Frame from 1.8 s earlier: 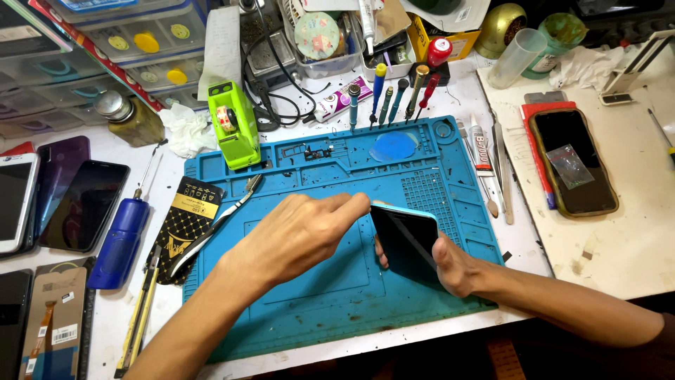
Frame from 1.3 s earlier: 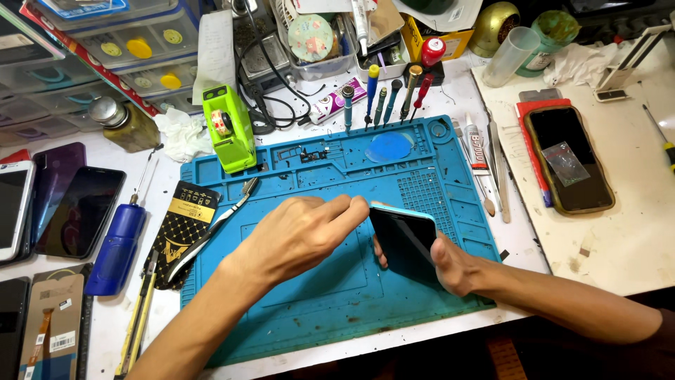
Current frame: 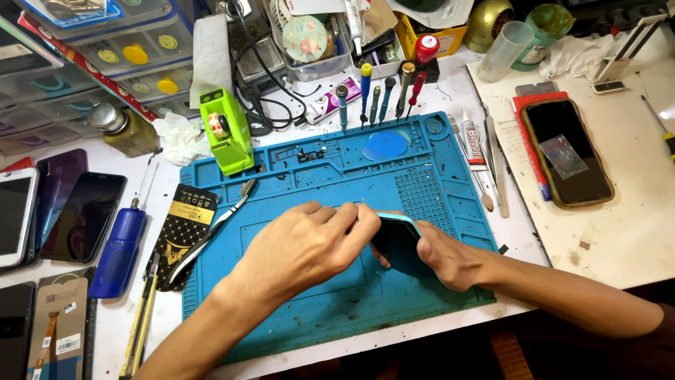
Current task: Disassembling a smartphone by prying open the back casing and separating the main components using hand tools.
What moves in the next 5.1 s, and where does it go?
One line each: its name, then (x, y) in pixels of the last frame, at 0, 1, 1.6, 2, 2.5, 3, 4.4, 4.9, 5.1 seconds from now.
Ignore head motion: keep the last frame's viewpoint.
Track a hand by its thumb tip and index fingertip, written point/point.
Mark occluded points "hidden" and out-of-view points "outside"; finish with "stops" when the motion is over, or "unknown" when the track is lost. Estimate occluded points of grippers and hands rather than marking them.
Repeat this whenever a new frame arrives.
light blue smartphone: (401, 245) (400, 249) (394, 253) (390, 254) (386, 250) (385, 248) (376, 254) (384, 254) (388, 256)
left hand: (350, 218)/(358, 216) (358, 235)/(365, 228) (338, 247)/(354, 240) (341, 250)/(351, 243) (334, 238)/(340, 246) (335, 234)/(341, 242) (309, 237)/(320, 242) (332, 240)/(324, 244) (318, 237)/(321, 243)
right hand: (419, 236)/(368, 242) (419, 251)/(386, 264) (401, 251)/(388, 272) (388, 259)/(375, 258) (389, 253)/(394, 273) (393, 253)/(364, 229) (389, 251)/(366, 275) (415, 271)/(360, 235) (417, 272)/(363, 231)

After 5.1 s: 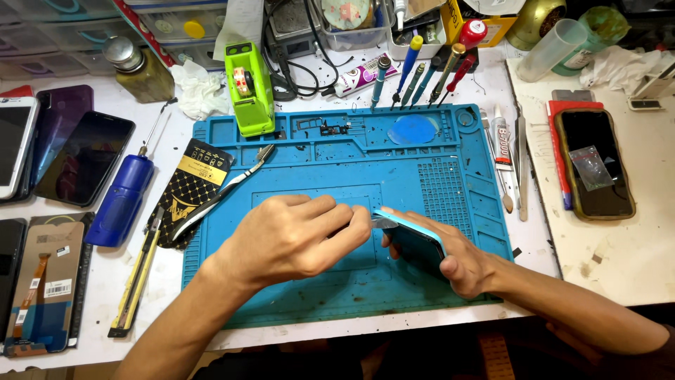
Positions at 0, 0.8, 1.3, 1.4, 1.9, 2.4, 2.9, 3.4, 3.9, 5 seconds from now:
light blue smartphone: (415, 241) (418, 233) (418, 229) (416, 228) (413, 221) (409, 214) (406, 216) (407, 216) (411, 212) (413, 216)
flat metal pry tool with black label: (377, 222) (353, 213) (341, 208) (339, 207) (338, 198) (328, 220) (320, 228) (321, 223) (334, 220) (345, 203)
left hand: (353, 211)/(353, 217) (361, 199)/(368, 212) (366, 194)/(363, 213) (365, 192)/(360, 213) (355, 193)/(356, 215) (356, 188)/(357, 216) (350, 195)/(340, 224) (351, 195)/(340, 224) (358, 188)/(356, 215) (365, 195)/(353, 205)
right hand: (449, 261)/(386, 213) (457, 229)/(381, 220) (456, 215)/(381, 224) (453, 215)/(382, 225) (436, 180)/(377, 232) (430, 178)/(374, 207) (424, 185)/(374, 210) (425, 188)/(377, 212) (431, 185)/(379, 208) (441, 194)/(379, 219)

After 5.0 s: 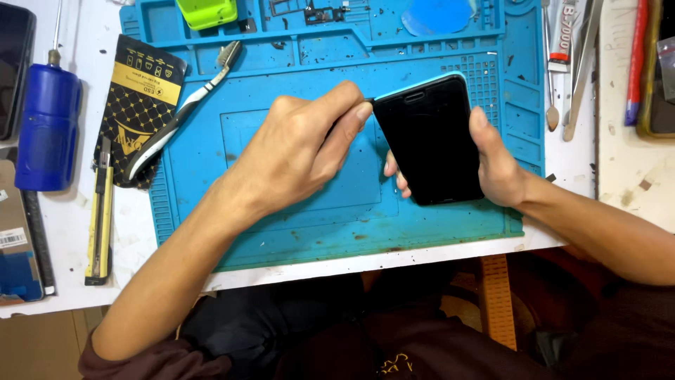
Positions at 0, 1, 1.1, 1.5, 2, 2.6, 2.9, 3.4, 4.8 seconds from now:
light blue smartphone: (430, 140) (431, 155) (436, 165) (428, 169) (415, 150) (405, 127) (403, 127) (399, 125) (388, 113)
flat metal pry tool with black label: (337, 127) hidden hidden hidden hidden (347, 126) (361, 168) (361, 178) (332, 153)
left hand: (366, 114)/(350, 129) (349, 131)/(347, 138) (334, 135)/(350, 146) (327, 143)/(354, 144) (333, 125)/(344, 132) (377, 112)/(377, 129) (391, 126)/(388, 159) (389, 130)/(388, 167) (372, 112)/(362, 145)
right hand: (478, 110)/(384, 142) (481, 136)/(384, 149) (486, 159)/(391, 151) (475, 192)/(397, 141) (448, 162)/(382, 120) (405, 121)/(378, 72) (406, 134)/(392, 68) (400, 142)/(401, 59) (410, 110)/(411, 58)

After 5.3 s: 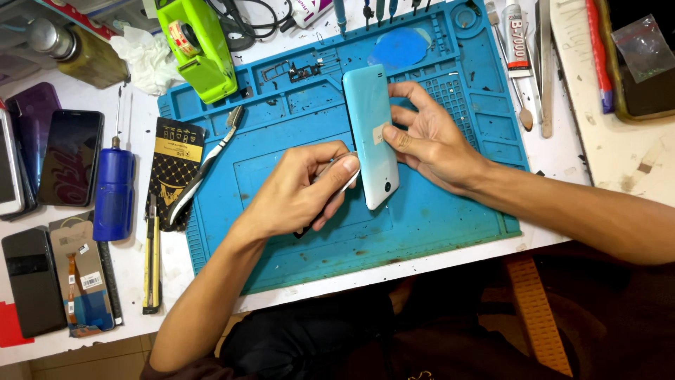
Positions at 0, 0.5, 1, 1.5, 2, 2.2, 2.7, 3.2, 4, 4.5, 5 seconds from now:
light blue smartphone: (371, 136) (378, 133) (381, 136) (381, 139) (382, 139) (390, 137) (385, 143) (389, 140) (400, 126) (390, 145) (386, 177)
flat metal pry tool with black label: (325, 190) (336, 195) (348, 202) (346, 198) (352, 204) (354, 204) (351, 215) (362, 213) (395, 236) (293, 131) (319, 176)
left hand: (354, 163)/(356, 188) (367, 186)/(365, 211) (376, 193)/(374, 221) (373, 187)/(375, 215) (378, 197)/(376, 222) (381, 194)/(384, 213) (379, 202)/(380, 221) (383, 198)/(384, 219) (414, 234)/(403, 248) (300, 119)/(308, 130) (320, 161)/(325, 159)
right hand: (384, 127)/(379, 96) (390, 124)/(383, 96) (384, 143)/(382, 92) (386, 148)/(381, 97) (387, 150)/(382, 94) (387, 149)/(378, 90) (383, 162)/(381, 96) (387, 157)/(382, 95) (389, 139)/(382, 81) (411, 153)/(346, 118) (409, 183)/(352, 169)

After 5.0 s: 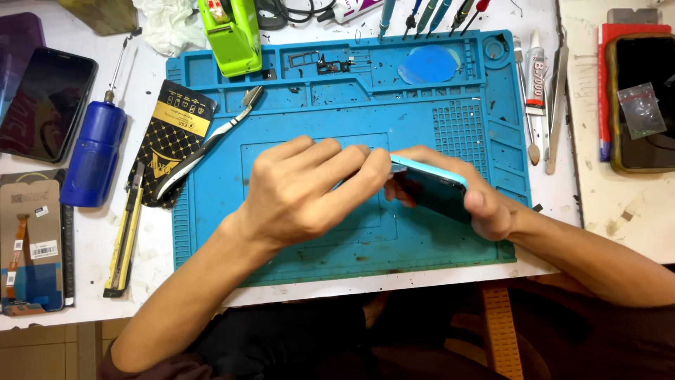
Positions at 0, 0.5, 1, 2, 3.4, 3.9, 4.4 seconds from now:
flat metal pry tool with black label: (369, 174) (390, 185) hidden hidden hidden (362, 148) (377, 158)
left hand: (376, 158)/(377, 158) (393, 175)/(377, 176) (396, 182)/(383, 177) (353, 161)/(362, 162) (327, 156)/(357, 157) (356, 149)/(357, 157) (351, 150)/(357, 165)
right hand: (469, 196)/(385, 174) (452, 200)/(377, 166) (444, 205)/(373, 176) (435, 185)/(376, 176) (435, 149)/(365, 171) (451, 149)/(366, 165) (473, 176)/(376, 168)

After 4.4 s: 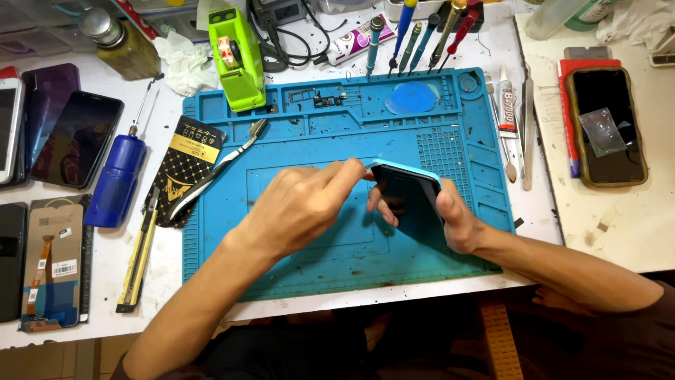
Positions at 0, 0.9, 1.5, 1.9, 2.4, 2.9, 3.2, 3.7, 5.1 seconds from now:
light blue smartphone: (412, 203) (402, 208) (401, 215) (404, 215) (398, 195) (398, 185) (396, 179) (395, 179) (399, 196)
flat metal pry tool with black label: (364, 175) hidden hidden hidden hidden hidden (376, 193) (337, 151) (291, 182)
left hand: (340, 169)/(346, 182) (326, 174)/(350, 186) (314, 187)/(354, 197) (327, 185)/(351, 198) (357, 193)/(357, 192) (356, 183)/(356, 174) (361, 190)/(363, 176) (330, 156)/(314, 165) (388, 228)/(385, 182)
right hand: (444, 188)/(364, 185) (439, 215)/(363, 203) (438, 231)/(357, 204) (440, 224)/(359, 196) (396, 212)/(362, 172) (386, 205)/(380, 151) (387, 204)/(391, 142) (380, 207)/(379, 145) (391, 230)/(391, 150)

